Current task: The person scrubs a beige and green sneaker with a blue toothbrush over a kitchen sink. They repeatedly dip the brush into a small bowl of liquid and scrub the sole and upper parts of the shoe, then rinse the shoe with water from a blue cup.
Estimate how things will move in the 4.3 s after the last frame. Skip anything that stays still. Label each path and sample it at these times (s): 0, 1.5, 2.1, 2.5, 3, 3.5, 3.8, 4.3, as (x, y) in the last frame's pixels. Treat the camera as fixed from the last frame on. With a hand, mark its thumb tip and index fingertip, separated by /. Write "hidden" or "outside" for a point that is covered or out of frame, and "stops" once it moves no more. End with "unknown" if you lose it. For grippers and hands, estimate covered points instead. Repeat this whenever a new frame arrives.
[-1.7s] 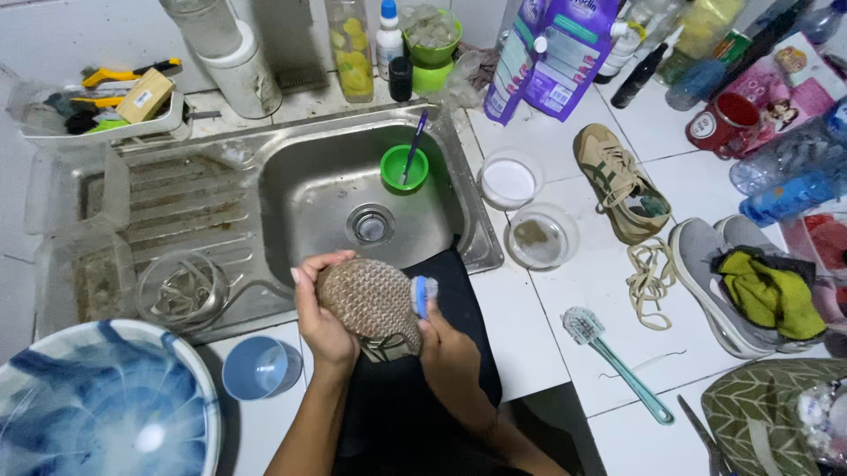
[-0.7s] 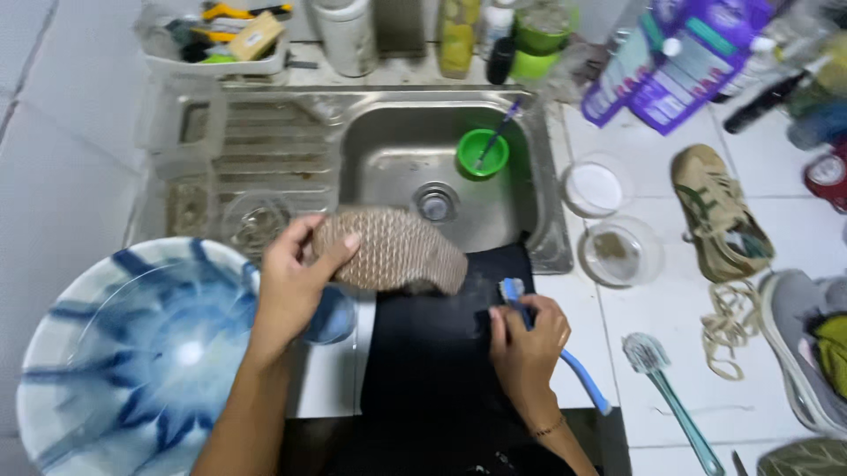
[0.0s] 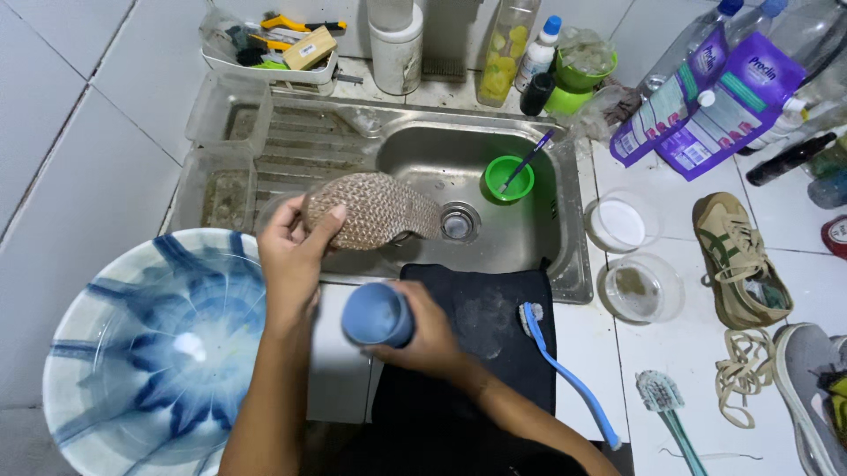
beige and green sneaker without laces: (371, 212) (483, 196) (488, 203) (487, 206) (477, 183) (469, 179) (448, 153) (461, 198)
blue plastic cup: (379, 316) (598, 145) (603, 138) (603, 149) (596, 190) (590, 209) (482, 320) (460, 354)
left hand: (344, 211)/(323, 196) (492, 171)/(488, 155) (492, 163)/(494, 154) (485, 145)/(477, 148) (464, 125)/(459, 133) (452, 116)/(446, 122) (450, 108)/(434, 107) (464, 143)/(452, 153)
right hand: (365, 355)/(386, 283) (543, 190)/(578, 88) (530, 178)/(560, 73) (531, 187)/(552, 76) (534, 220)/(548, 141) (534, 235)/(537, 157) (431, 337)/(429, 261) (366, 391)/(361, 309)

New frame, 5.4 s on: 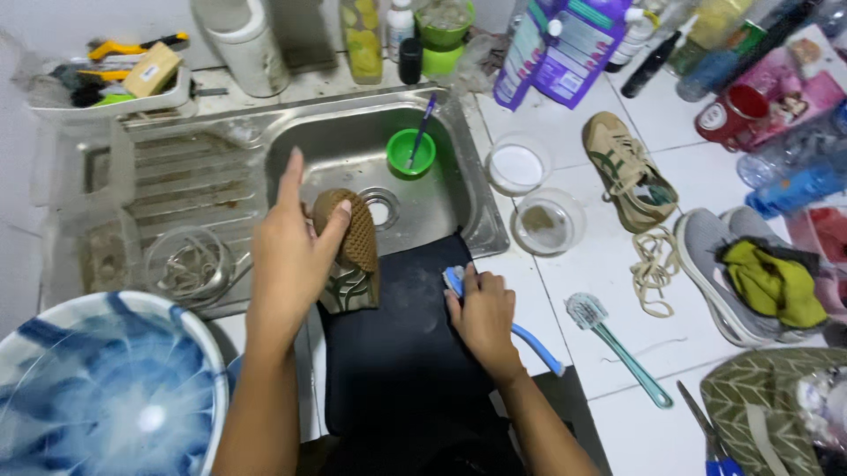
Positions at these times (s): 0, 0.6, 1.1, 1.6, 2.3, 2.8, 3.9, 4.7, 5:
beige and green sneaker without laces: (348, 254) (353, 265) (354, 285) (364, 304) (374, 318) (373, 309) (374, 309) (382, 309) (382, 299)
blue long-handled brush: (506, 324) (599, 254) (605, 234) (528, 232) (421, 226) (442, 216) (454, 233) (474, 224) (458, 223)
left hand: (344, 207)/(300, 160) (364, 278)/(363, 207) (384, 260)/(365, 232) (382, 294)/(378, 246) (382, 303)/(373, 265) (377, 298)/(371, 266) (375, 302)/(367, 271) (394, 278)/(405, 254) (370, 218)/(403, 237)
right hand: (447, 294)/(468, 269) (535, 236)/(546, 227) (549, 213)/(551, 216) (474, 222)/(484, 224) (377, 287)/(354, 250) (398, 282)/(378, 243) (403, 282)/(383, 247) (417, 270)/(403, 232) (419, 267)/(401, 229)

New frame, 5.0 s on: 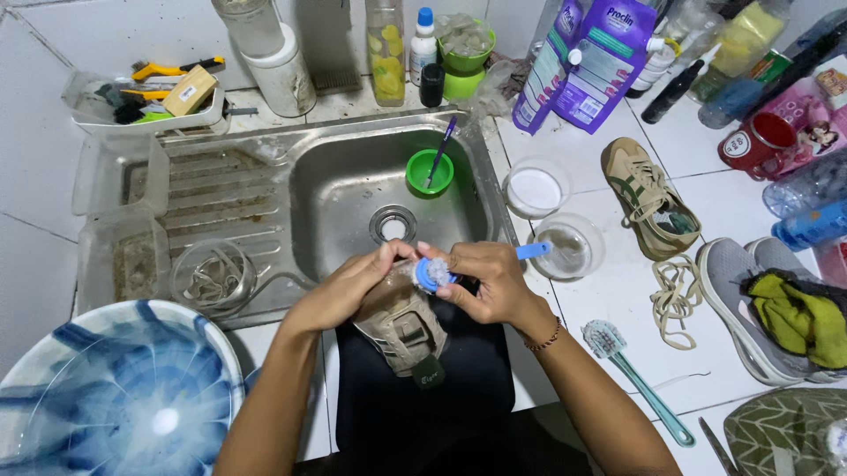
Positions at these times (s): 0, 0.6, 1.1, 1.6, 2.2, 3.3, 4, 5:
beige and green sneaker without laces: (400, 321) (406, 340) (399, 305) (397, 308) (392, 292) (398, 321) (394, 322) (415, 287)
blue long-handled brush: (482, 262) (465, 258) (505, 267) (486, 286) (470, 348) (485, 292) (477, 313) (589, 235)
left hand: (391, 242)/(422, 260) (349, 231)/(420, 252) (377, 232)/(396, 229) (364, 241)/(375, 258) (343, 250)/(353, 249) (391, 256)/(403, 268) (392, 249)/(402, 260) (385, 278)/(393, 220)
right hand: (437, 291)/(421, 252) (386, 328)/(384, 291) (403, 271)/(389, 231) (388, 285)/(375, 237) (410, 337)/(411, 299) (404, 300)/(392, 264) (418, 308)/(408, 283) (524, 202)/(534, 219)

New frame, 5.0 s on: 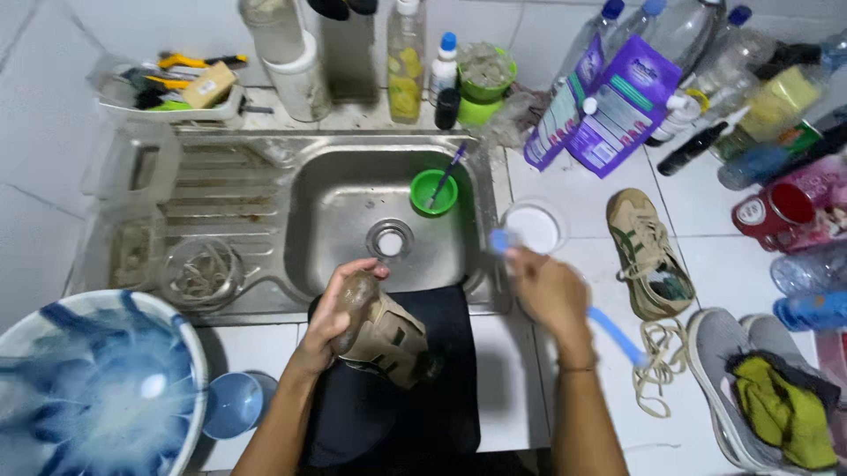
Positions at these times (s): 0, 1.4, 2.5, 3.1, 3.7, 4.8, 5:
beige and green sneaker without laces: (381, 332) (401, 385) (397, 387) (385, 394) stops
blue long-handled brush: (570, 299) (465, 254) (443, 239) (454, 226) (424, 251) (414, 252) (422, 227)
left hand: (349, 323)/(374, 258) (379, 277)/(400, 267) (370, 282)/(395, 289) (355, 290)/(380, 277) (352, 288)/(367, 289) (357, 285)/(370, 306) (361, 289)/(375, 295)
right hand: (509, 255)/(519, 271) (414, 250)/(434, 268) (392, 265)/(413, 269) (403, 233)/(431, 250) (365, 282)/(388, 293) (366, 319)/(387, 308) (369, 287)/(390, 284)

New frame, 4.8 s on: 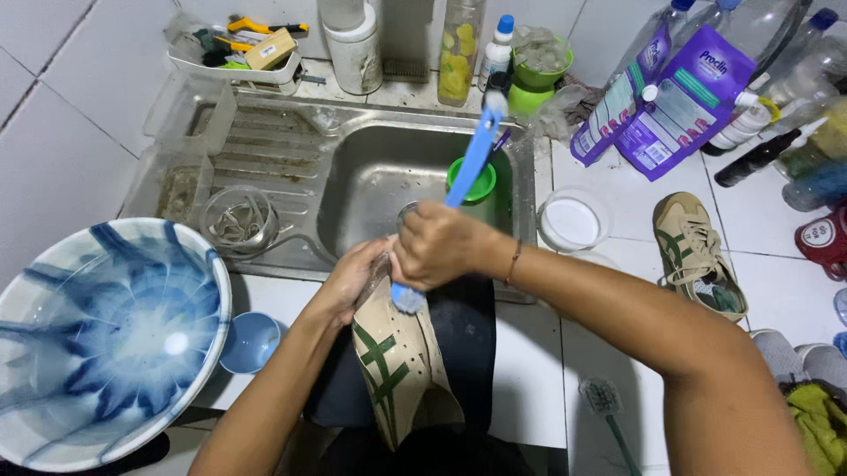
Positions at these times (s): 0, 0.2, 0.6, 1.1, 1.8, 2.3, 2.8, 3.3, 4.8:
blue long-handled brush: (453, 201) (465, 175) (475, 182) (464, 182) (476, 204) (457, 240) (460, 276) (463, 284) (468, 191)
left hand: (388, 239)/(398, 263) (391, 244)/(404, 252) (385, 238)/(403, 251) (398, 237)/(420, 249) (397, 223)/(411, 232) (388, 242)/(405, 244) (360, 245)/(384, 245) (362, 250)/(387, 250) (370, 228)/(413, 250)
right hand: (395, 262)/(417, 255) (403, 229)/(424, 231) (412, 225)/(436, 227) (401, 208)/(426, 219) (428, 203)/(444, 217) (414, 220)/(430, 249) (432, 253)/(437, 284) (432, 265)/(443, 292) (409, 222)/(420, 230)

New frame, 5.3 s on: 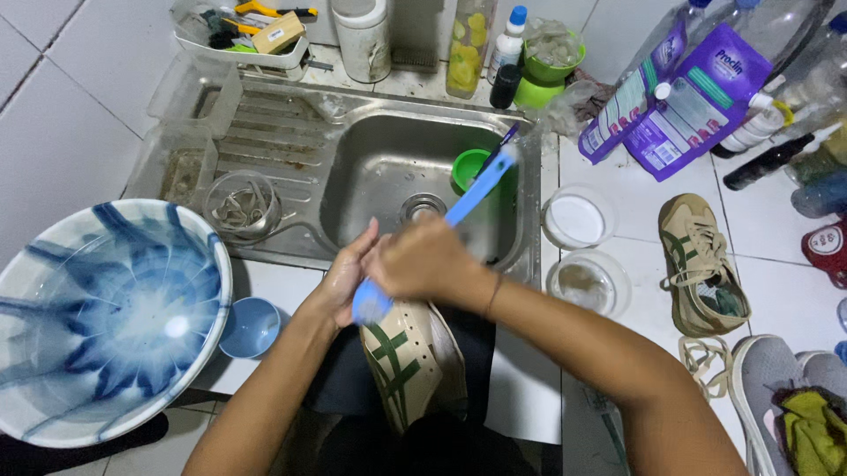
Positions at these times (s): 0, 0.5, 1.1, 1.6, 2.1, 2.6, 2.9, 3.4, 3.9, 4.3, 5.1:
beige and green sneaker without laces: (413, 352) (405, 344) (384, 341) (404, 334) (401, 339) (385, 324) (388, 325) (396, 314) (399, 309) (395, 309) (359, 320)
blue long-handled brush: (438, 231) (471, 206) (462, 280) (481, 325) (465, 359) (530, 357) (652, 272) (632, 228) (658, 236) (514, 250) (511, 236)
left hand: (375, 227)/(407, 243) (392, 236)/(407, 236) (347, 231)/(378, 233) (381, 221)/(403, 227) (370, 234)/(398, 249) (380, 219)/(392, 227) (418, 241)/(418, 236) (342, 365)/(367, 363) (378, 320)/(393, 309) (375, 277)/(402, 272) (292, 287)/(353, 275)
right hand: (383, 257)/(394, 261) (423, 207)/(439, 222) (428, 267)/(445, 288) (476, 297)/(454, 307) (432, 386)/(440, 357) (479, 329)/(475, 329) (596, 241)/(604, 242) (587, 219)/(588, 219) (613, 204)/(622, 188) (469, 243)/(463, 237) (470, 233)/(460, 221)

